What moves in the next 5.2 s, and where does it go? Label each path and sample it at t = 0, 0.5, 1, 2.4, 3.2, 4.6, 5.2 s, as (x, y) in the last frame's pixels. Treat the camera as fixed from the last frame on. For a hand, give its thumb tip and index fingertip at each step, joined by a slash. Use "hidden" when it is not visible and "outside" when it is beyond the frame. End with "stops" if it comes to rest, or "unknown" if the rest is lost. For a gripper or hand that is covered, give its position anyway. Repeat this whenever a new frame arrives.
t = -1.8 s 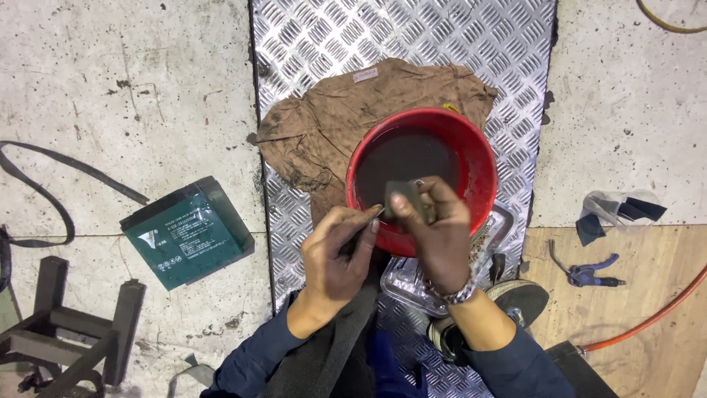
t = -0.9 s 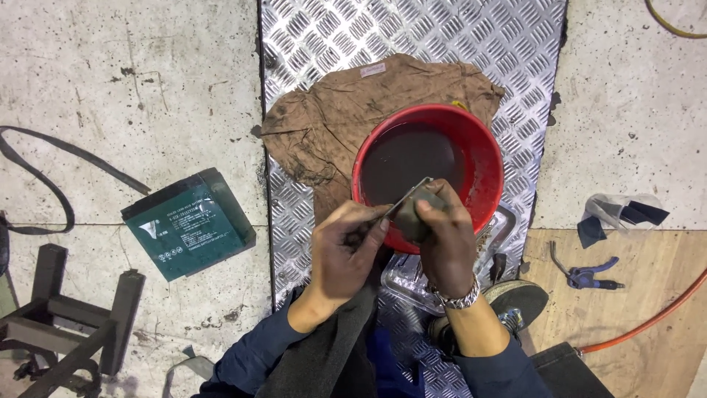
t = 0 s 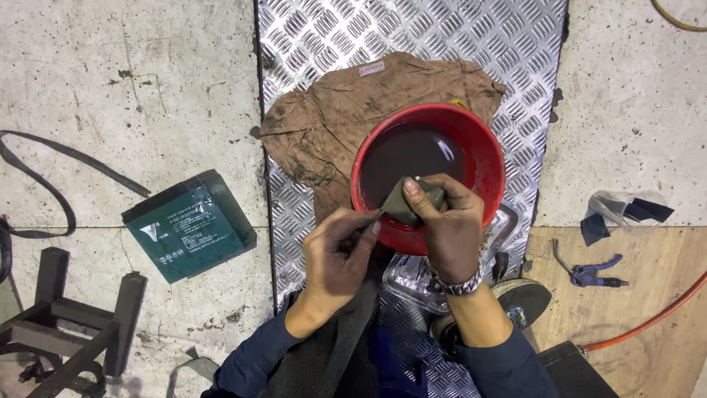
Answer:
folded dark green sandpaper: (407, 201) (406, 200) (416, 203) (409, 197) (399, 194) (386, 203) (406, 202)
left hand: (378, 224)/(381, 218) (378, 224)/(382, 215) (382, 226)/(384, 219) (359, 225)/(360, 217) (358, 222)/(365, 218) (356, 227)/(363, 226) (360, 228)/(367, 225)
right hand: (411, 181)/(417, 184) (419, 179)/(422, 183) (421, 185)/(424, 184) (411, 172)/(415, 174) (401, 177)/(395, 179) (396, 195)/(397, 191) (406, 186)/(401, 185)

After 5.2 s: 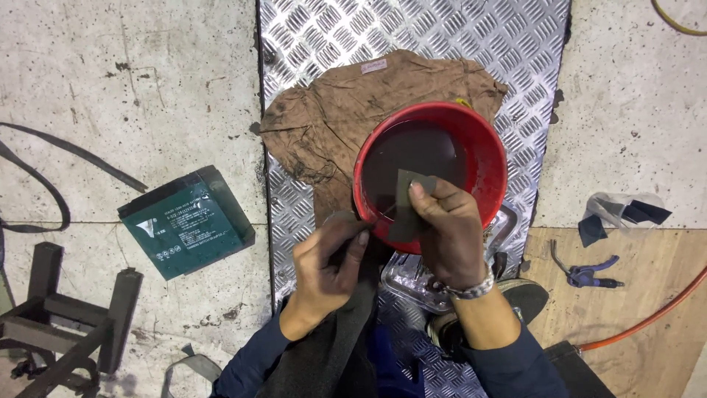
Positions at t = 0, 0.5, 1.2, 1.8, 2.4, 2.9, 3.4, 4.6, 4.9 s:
folded dark green sandpaper: (411, 202) (381, 224) (432, 183) (393, 191) (402, 198) (385, 210) (422, 186) (447, 162) (453, 160)
thin metal wheel spoke: (378, 216) (385, 216) (374, 195) (394, 199) (402, 186) (373, 170) (411, 159) (443, 183) (443, 188)
left hand: (365, 228)/(372, 225) (373, 235)/(374, 231) (362, 215)/(368, 202) (388, 216)/(389, 213) (391, 195)/(386, 168) (360, 124)/(357, 126) (368, 179)/(357, 177) (407, 227)/(416, 236) (403, 233)/(410, 241)
right hand: (412, 186)/(406, 185) (385, 212)/(396, 217) (444, 175)/(470, 145) (418, 188)/(410, 174) (397, 189)/(401, 178) (389, 207)/(387, 184) (415, 176)/(411, 164) (460, 156)/(453, 156) (469, 156)/(461, 165)

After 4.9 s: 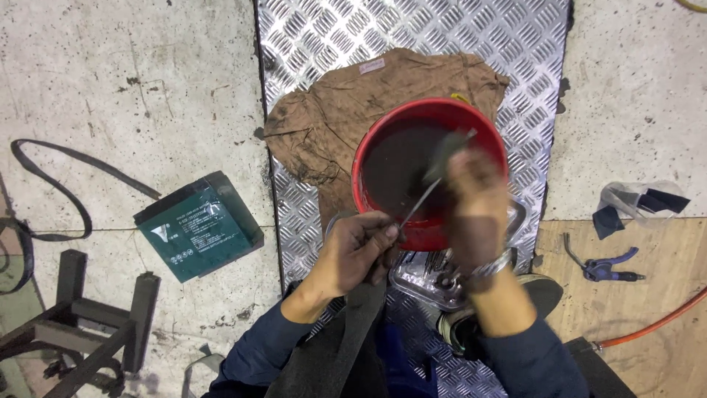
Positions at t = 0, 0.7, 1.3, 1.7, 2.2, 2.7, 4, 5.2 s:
folded dark green sandpaper: (446, 156) (484, 162) (486, 169) (486, 169) (519, 172) (572, 252) (547, 244) (569, 240)
thin metal wheel spoke: (434, 184) (395, 176) (356, 168) (283, 135) hidden hidden hidden hidden
left hand: (396, 230)/(405, 238) (396, 173)/(398, 183) (340, 175)/(337, 166) (261, 140)/(255, 135) (353, 230)/(352, 218) (434, 263)/(448, 244) (456, 255)/(459, 250) (422, 263)/(433, 240)
right hand: (461, 151)/(455, 161) (491, 159)/(496, 162) (494, 164)/(497, 167) (492, 164)/(494, 169) (532, 169)/(527, 174) (584, 252)/(575, 251) (561, 248)/(555, 248) (583, 242)/(573, 242)

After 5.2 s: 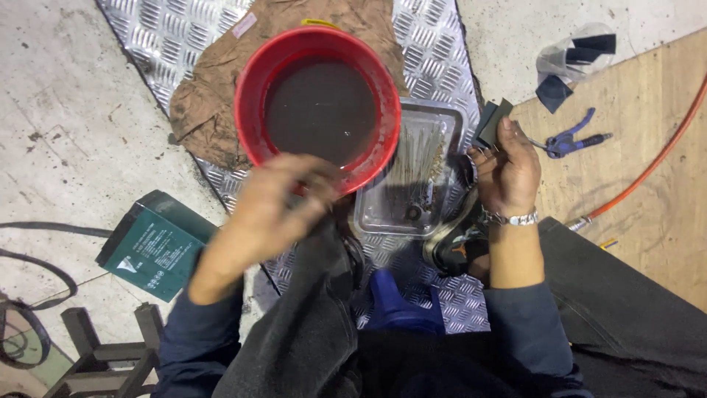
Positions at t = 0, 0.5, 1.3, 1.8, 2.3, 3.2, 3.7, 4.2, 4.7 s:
folded dark green sandpaper: (492, 124) (409, 136) (301, 145) (291, 129) (281, 133) (285, 121) (283, 121) (265, 147) (317, 199)
thin metal wheel spoke: hidden hidden (302, 124) (302, 117) (295, 113) (302, 108) (292, 113) (280, 146) (324, 252)
left hand: (329, 202)/(336, 176) (310, 137)/(313, 135) (294, 175)/(297, 171) (294, 176)/(300, 182) (289, 180)/(295, 191) (291, 172)/(293, 177) (288, 174)/(290, 174) (265, 255)/(267, 252) (313, 302)/(323, 302)
right hand: (504, 121)/(496, 124) (423, 134)/(420, 141) (303, 144)/(311, 141) (287, 119)/(300, 122) (283, 115)/(293, 118) (278, 109)/(291, 115) (281, 109)/(291, 114) (276, 147)/(276, 126) (311, 214)/(319, 205)

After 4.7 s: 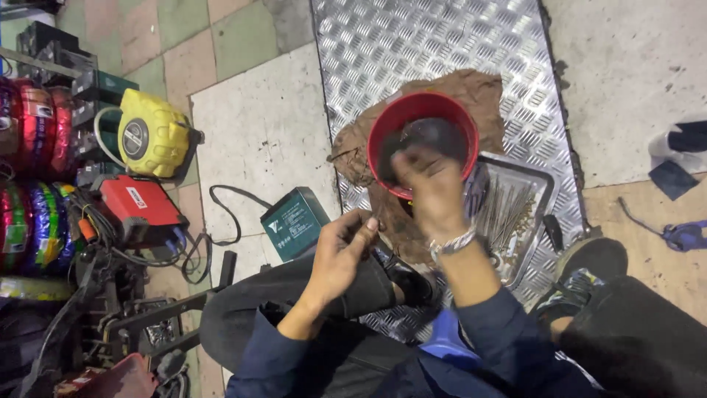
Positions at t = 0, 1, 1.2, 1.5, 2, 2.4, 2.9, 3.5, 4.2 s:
folded dark green sandpaper: (393, 157) (391, 157) (395, 147) (398, 147) (401, 151) (391, 153) (387, 149) (397, 150) (371, 173)
thin metal wheel spoke: (389, 195) (393, 162) (393, 161) (391, 164) (392, 168) (393, 165) (389, 173) (395, 179) (375, 175)
left hand: (373, 221)/(380, 230) (367, 203)/(377, 212) (361, 200)/(374, 210) (367, 203)/(378, 215) (376, 211)/(381, 219) (377, 213)/(380, 211) (373, 223)/(374, 214) (381, 221)/(385, 221) (365, 211)/(374, 221)
right hand: (387, 161)/(394, 164) (392, 149)/(397, 160) (389, 153)/(397, 170) (399, 143)/(402, 150) (402, 148)/(405, 150) (392, 149)/(396, 155) (389, 149)/(394, 155) (404, 145)/(403, 151) (382, 163)/(379, 169)

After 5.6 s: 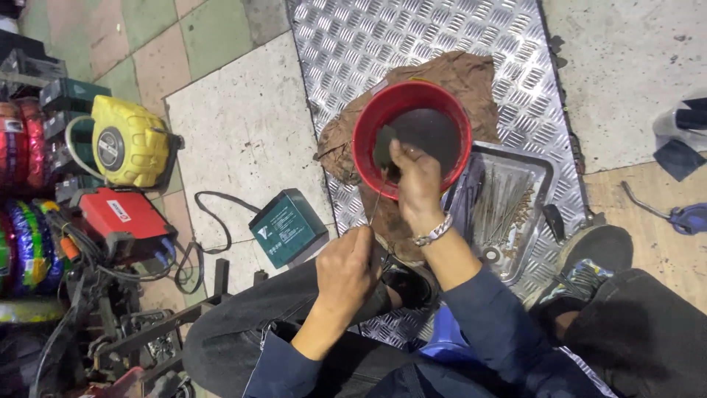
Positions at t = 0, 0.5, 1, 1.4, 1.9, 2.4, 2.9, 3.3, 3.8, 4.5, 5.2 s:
folded dark green sandpaper: (386, 147) (392, 145) (357, 176) (354, 176) (379, 149) (435, 116) (481, 99) (427, 142) (382, 164) (371, 167) (395, 141)
thin metal wheel spoke: (383, 181) (385, 182) (364, 169) (362, 170) (378, 178) (390, 184) (387, 157) (384, 135) (391, 144) (383, 145) (400, 158)
left hand: (367, 240)/(368, 239) (377, 236)/(376, 239) (358, 213)/(366, 219) (358, 212)/(369, 222) (362, 219)/(369, 231) (371, 228)/(372, 227) (388, 159)/(385, 155) (370, 180)/(366, 178) (388, 195)/(387, 200) (381, 193)/(382, 200) (387, 202)/(389, 209)
right hand: (395, 143)/(392, 150) (404, 138)/(399, 146) (365, 162)/(365, 168) (363, 166)/(361, 173) (383, 143)/(381, 151) (444, 114)/(443, 121) (498, 102)/(491, 108) (427, 134)/(433, 133) (389, 155)/(394, 154) (380, 152)/(384, 155) (394, 140)/(397, 145)

